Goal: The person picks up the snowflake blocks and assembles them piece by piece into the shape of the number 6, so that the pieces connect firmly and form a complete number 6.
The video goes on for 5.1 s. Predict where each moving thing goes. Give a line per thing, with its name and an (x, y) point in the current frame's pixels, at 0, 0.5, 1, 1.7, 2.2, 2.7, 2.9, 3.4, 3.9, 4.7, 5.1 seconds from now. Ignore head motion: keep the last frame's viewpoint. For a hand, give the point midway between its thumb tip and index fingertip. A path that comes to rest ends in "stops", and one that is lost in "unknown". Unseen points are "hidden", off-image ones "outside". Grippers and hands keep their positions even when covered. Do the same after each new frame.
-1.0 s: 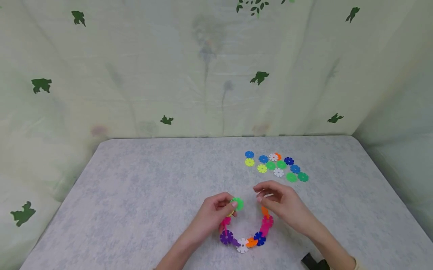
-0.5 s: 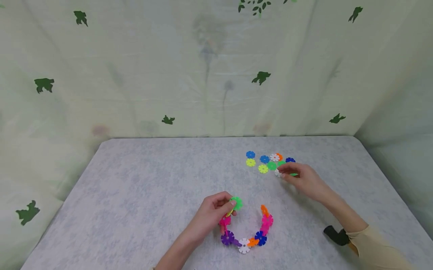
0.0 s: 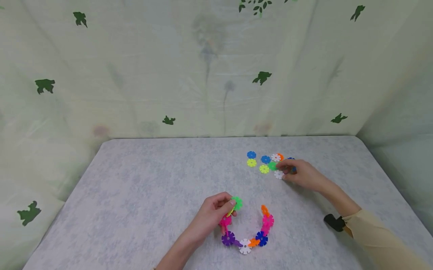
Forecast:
white snowflake block: (279, 174) (278, 175) (279, 178) (270, 190) (257, 199) (250, 203) (249, 205) (248, 208) (248, 206) stops
right hand: (274, 173) (271, 176) (273, 177) (264, 188) (250, 201) (247, 203) (246, 206) (245, 209) (244, 207) (261, 172) (258, 169)

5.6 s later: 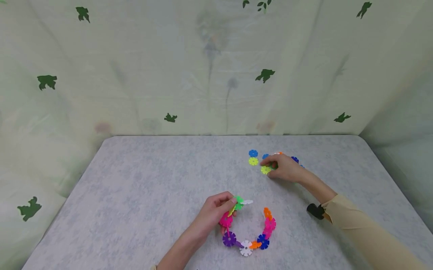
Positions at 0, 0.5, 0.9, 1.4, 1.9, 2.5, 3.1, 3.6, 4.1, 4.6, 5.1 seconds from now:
white snowflake block: (248, 202) (247, 202) (247, 202) (247, 202) (247, 202) (247, 202) (247, 204) (247, 203) (242, 210) (237, 210) (236, 211)
yellow snowflake block: (266, 170) (267, 172) (269, 173) (272, 175) (269, 189) (260, 201) (257, 204) (257, 201) (249, 204) (243, 203) (241, 204)
right hand: (259, 171) (260, 174) (261, 174) (265, 176) (262, 186) (254, 199) (252, 203) (250, 198) (243, 202) (252, 177) (247, 158)

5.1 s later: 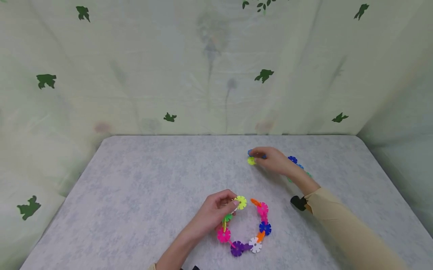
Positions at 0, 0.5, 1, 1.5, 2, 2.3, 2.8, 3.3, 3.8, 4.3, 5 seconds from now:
yellow snowflake block: (252, 160) (254, 166) (258, 170) (260, 183) (255, 199) (250, 200) (249, 199) (249, 201) (246, 198) stops
right hand: (246, 158) (245, 166) (251, 170) (255, 183) (250, 197) (246, 201) (245, 202) (244, 201) (257, 183) (257, 157) (244, 155)

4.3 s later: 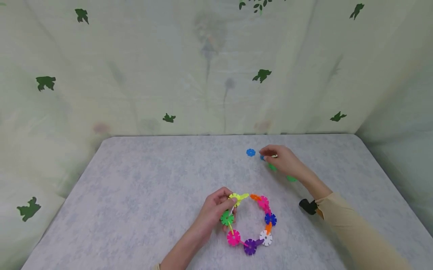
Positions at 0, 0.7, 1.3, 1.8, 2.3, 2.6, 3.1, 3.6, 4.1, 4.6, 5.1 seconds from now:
light blue snowflake block: (250, 152) (251, 154) (258, 157) (258, 182) (261, 191) (258, 193) (256, 193) (253, 196) stops
right hand: (256, 156) (244, 155) (251, 156) (252, 182) (254, 188) (251, 189) (249, 190) (246, 194) (245, 195) (248, 192) (282, 179)

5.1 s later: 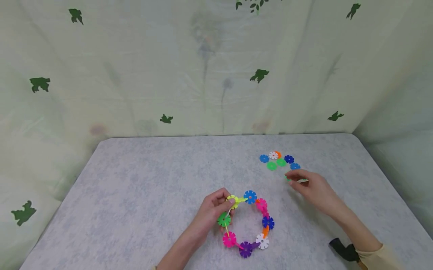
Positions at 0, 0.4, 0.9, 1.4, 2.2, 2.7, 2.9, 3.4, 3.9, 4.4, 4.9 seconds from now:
white snowflake block: (229, 211) (229, 211) (229, 211) (228, 212) (228, 211) (227, 209) (227, 208) (225, 208) (224, 207) (225, 208) (221, 220)
yellow snowflake block: (233, 202) (233, 202) (233, 202) (232, 202) (233, 201) (230, 199) (230, 199) (228, 199) (227, 198) (228, 199) (223, 210)
yellow snowflake block: (242, 200) (241, 200) (242, 200) (241, 200) (241, 199) (238, 196) (238, 196) (236, 195) (235, 195) (236, 196) (230, 203)
light blue snowflake block: (250, 197) (250, 198) (250, 198) (250, 197) (249, 196) (246, 193) (245, 191) (244, 191) (242, 191) (243, 192) (236, 196)
light green snowflake block: (289, 178) (290, 178) (291, 184) (284, 191) (263, 195) (264, 190) (265, 189) (268, 187) (287, 179) (293, 180) (293, 181)
right hand: (280, 180) (281, 179) (280, 187) (271, 192) (253, 195) (256, 189) (257, 187) (261, 185) (279, 177) (287, 179) (258, 191)

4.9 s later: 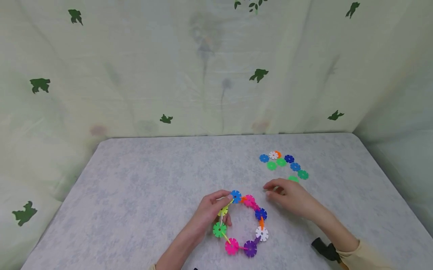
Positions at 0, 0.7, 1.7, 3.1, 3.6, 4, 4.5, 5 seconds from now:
multicolored snowflake block ring: (241, 224) (241, 225) (242, 229) (241, 213) stops
yellow snowflake block: (223, 210) (222, 213) (224, 216) (216, 203) (218, 208) (215, 204) (222, 208) (227, 212)
light blue snowflake block: (235, 197) (233, 198) (237, 201) (233, 196) (226, 195) (230, 194) (237, 200) (239, 205)
light green snowflake block: (293, 179) (293, 179) (293, 179) (293, 181) (290, 185) (279, 184) (255, 201) (253, 205)
left hand: (228, 197) (227, 199) (230, 204) (227, 196) (222, 194) (227, 196) (233, 202) (236, 209)
right hand: (258, 191) (240, 201) (238, 203) (284, 182) (283, 183) (273, 181) (252, 196) (248, 199)

